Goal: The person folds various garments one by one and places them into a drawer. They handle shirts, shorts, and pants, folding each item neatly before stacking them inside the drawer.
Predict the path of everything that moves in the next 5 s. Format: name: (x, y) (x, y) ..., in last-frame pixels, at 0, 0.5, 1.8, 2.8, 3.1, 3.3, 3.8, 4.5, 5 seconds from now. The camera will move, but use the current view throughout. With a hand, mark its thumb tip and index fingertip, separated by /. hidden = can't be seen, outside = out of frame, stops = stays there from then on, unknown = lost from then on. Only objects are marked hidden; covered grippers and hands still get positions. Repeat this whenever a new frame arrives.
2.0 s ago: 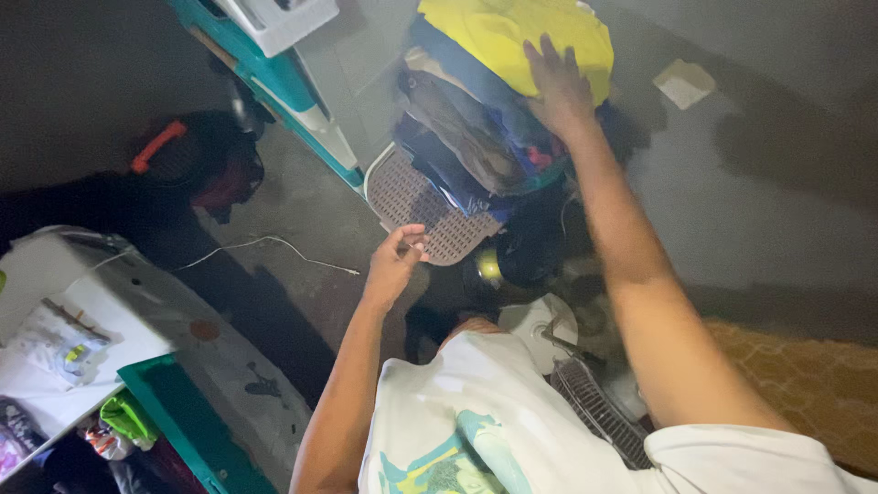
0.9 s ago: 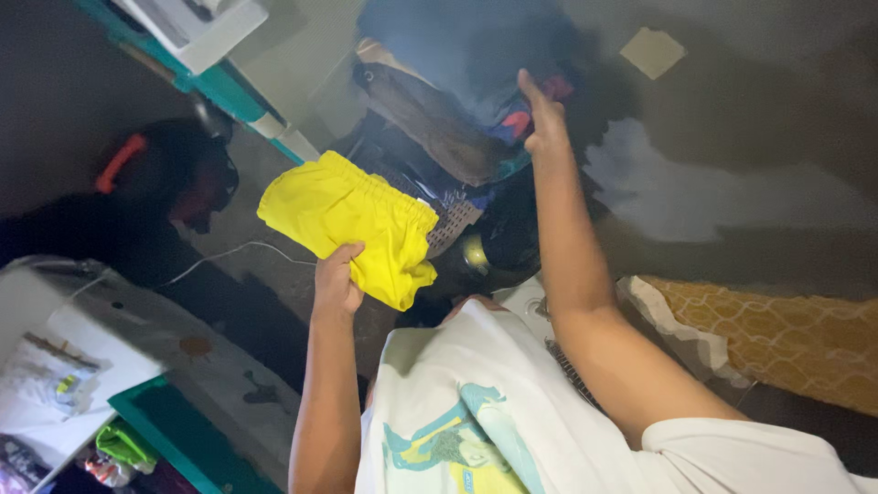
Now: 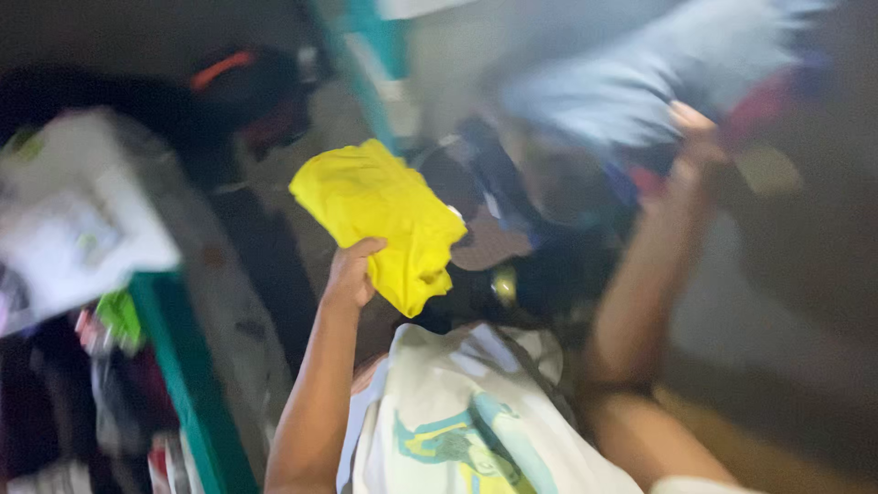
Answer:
yellow shorts: (380, 222) outside outside stops
folded gray-blue shorts: (658, 75) outside outside outside outside outside outside outside outside
blue shirt with red lettering: (748, 117) hidden outside outside outside outside outside outside outside
left hand: (375, 242)/(375, 223) outside outside outside outside outside outside outside outside
right hand: (632, 125)/(652, 121) (6, 403)/outside outside outside outside outside outside outside outside

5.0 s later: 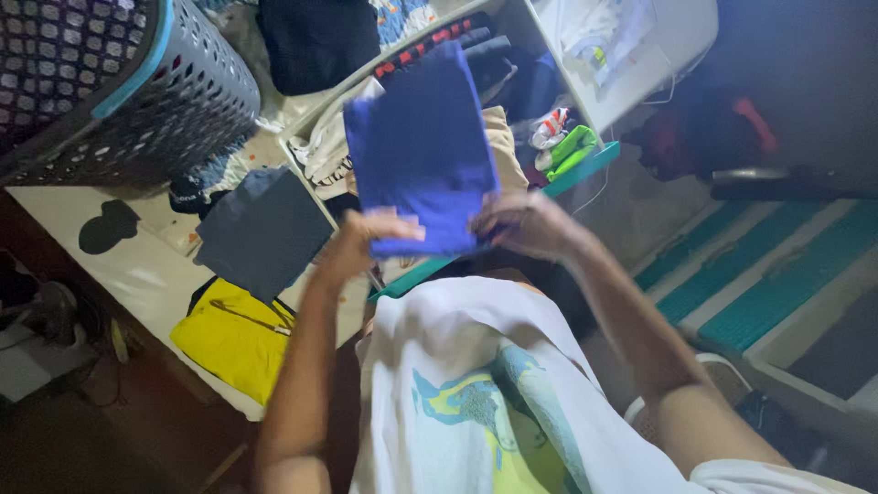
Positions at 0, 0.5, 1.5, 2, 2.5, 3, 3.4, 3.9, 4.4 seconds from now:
blue shirt with red lettering: (420, 154) (428, 146) (214, 189) (180, 144) (285, 76) (312, 96) (352, 131) (360, 117) (339, 109)
beige shirt: (502, 151) (502, 151) (502, 151) (502, 151) (502, 151) (502, 151) (502, 151) (392, 81) (450, 38)
left hand: (408, 246)/(421, 235) (389, 139)/(373, 114) (219, 204)/(199, 189) (193, 165)/(168, 145) (335, 112)/(320, 75) (347, 107)/(337, 85) (354, 116)/(348, 112) (345, 112)/(335, 114) (446, 150)/(470, 105)
right hand: (491, 244)/(484, 234) (470, 127)/(476, 102) (332, 138)/(316, 123) (320, 165)/(320, 138) (348, 182)/(350, 154) (349, 184)/(341, 157) (343, 177)/(333, 147) (488, 130)/(510, 105) (477, 182)/(465, 152)

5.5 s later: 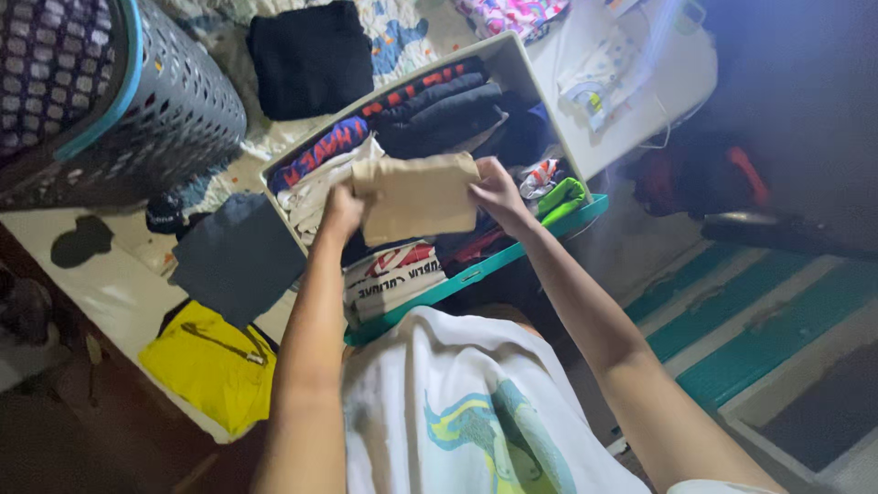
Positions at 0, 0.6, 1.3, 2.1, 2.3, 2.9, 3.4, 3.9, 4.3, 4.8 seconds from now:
beige shirt: (418, 198) (408, 163) (256, 112) (339, 133) (344, 138) (320, 121) (322, 151) stops
left hand: (376, 203)/(374, 193) (394, 200)/(397, 159) (291, 147)/(266, 98) (363, 131)/(358, 132) (361, 133)/(358, 134) (360, 153)/(340, 130) (396, 280)/(377, 245) (345, 232)/(350, 229) (388, 253)/(383, 240) (500, 331)/(513, 317)
right hand: (465, 196)/(469, 178) (440, 144)/(429, 153) (341, 203)/(334, 165) (350, 199)/(331, 165) (354, 208)/(338, 176) (373, 185)/(364, 148) (418, 275)/(407, 242) (418, 282)/(403, 261) (423, 271)/(419, 242) (527, 345)/(540, 328)

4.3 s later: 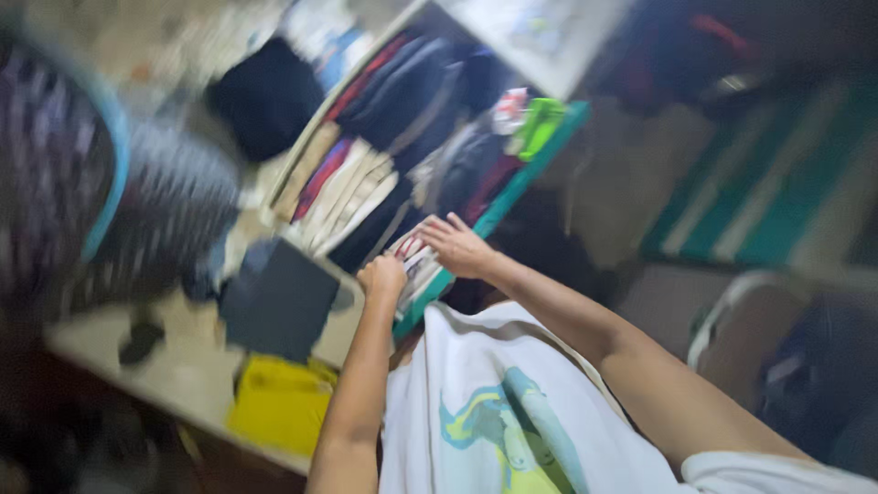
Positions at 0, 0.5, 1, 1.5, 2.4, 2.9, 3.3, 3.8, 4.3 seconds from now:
stack of dark gray and brown pants: hidden outside outside outside outside (869, 339) (703, 352) (382, 469) (250, 475)
left hand: (396, 262)/(386, 254) (538, 280)/(543, 262) (702, 330)/(701, 314) (755, 339)/(752, 327) (822, 299)/(783, 299) (778, 330)/(752, 316) (640, 350)/(611, 310) (373, 489)/(342, 466) outside/(249, 480)
right hand: (436, 262)/(418, 236) (571, 281)/(575, 259) (836, 325)/(845, 318) outside (854, 372)/(866, 357) outside/(870, 381) (766, 354)/(739, 314) (428, 428)/(401, 359) (280, 410)/(264, 363)

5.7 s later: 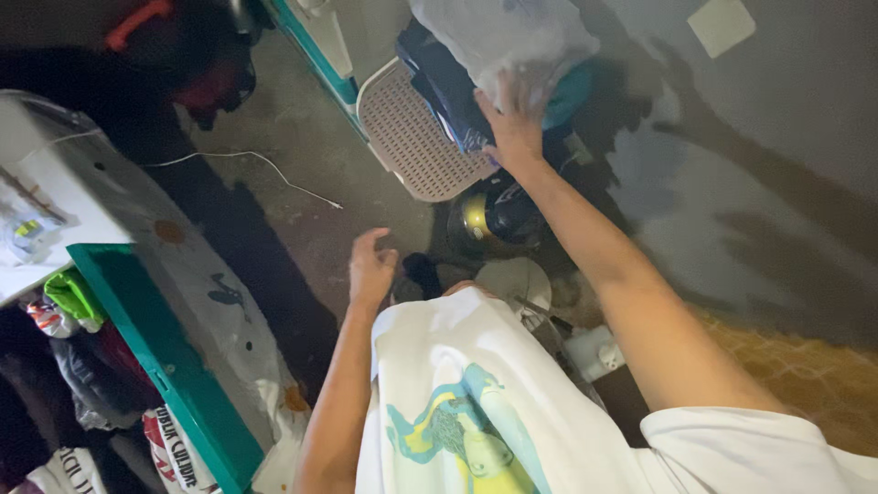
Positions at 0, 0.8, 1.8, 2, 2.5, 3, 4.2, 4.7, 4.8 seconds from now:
clothes stack topped by light gray shorts: (501, 55) (451, 115) (412, 205) (405, 236) (292, 211) outside outside outside outside
left hand: (392, 254)/(384, 231) (416, 178)/(417, 195) (367, 245)/(379, 246) (355, 269)/(369, 266) (200, 290)/(209, 264) outside outside (89, 193)/(42, 159) (169, 184)/(137, 147)
right hand: (486, 150)/(483, 91) (537, 122)/(542, 128) (483, 171)/(489, 178) (467, 196)/(460, 218) (364, 164)/(330, 177) outside outside (258, 157)/(268, 143) (297, 150)/(309, 139)

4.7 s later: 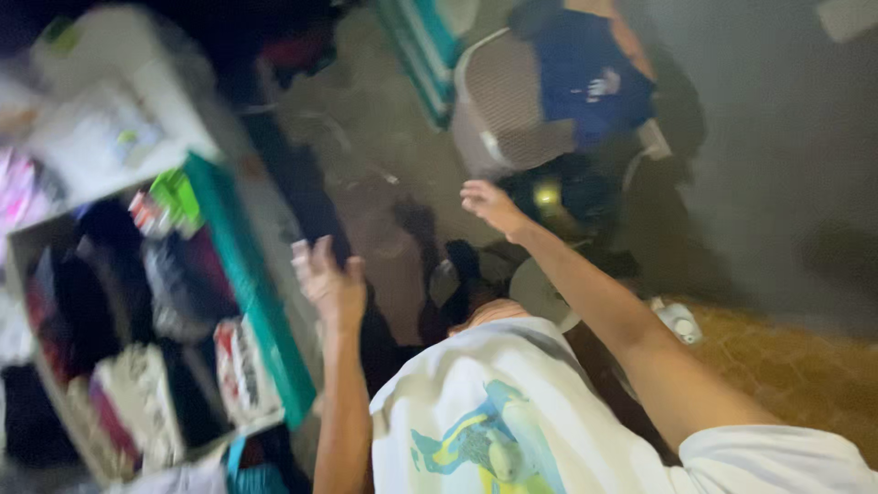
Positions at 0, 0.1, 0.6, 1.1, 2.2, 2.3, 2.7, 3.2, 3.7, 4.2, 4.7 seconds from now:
navy shirt with white logo: (593, 80) (593, 80) (511, 172) (525, 208) (521, 189) (515, 199) (469, 409) outside outside outside outside
orange printed shirt: (620, 30) (620, 30) (620, 30) (620, 30) (523, 111) (517, 122) (456, 305) outside outside outside outside
rolled gray socks: (532, 16) (532, 16) (456, 126) (466, 179) (490, 240) (465, 250) (356, 358) outside outside outside hidden
left hand: (355, 259)/(326, 238) (406, 241)/(381, 213) (450, 174)/(446, 138) (445, 191)/(430, 189) (473, 249)/(461, 236) (453, 249)/(445, 237) (353, 328)/(344, 313) outside outside outside outside
right hand: (468, 201)/(469, 185) (493, 186)/(498, 172) (522, 224)/(550, 180) (513, 220)/(521, 203) (533, 172)/(540, 149) (522, 180)/(529, 153) (490, 289)/(487, 255) outside outside outside outside

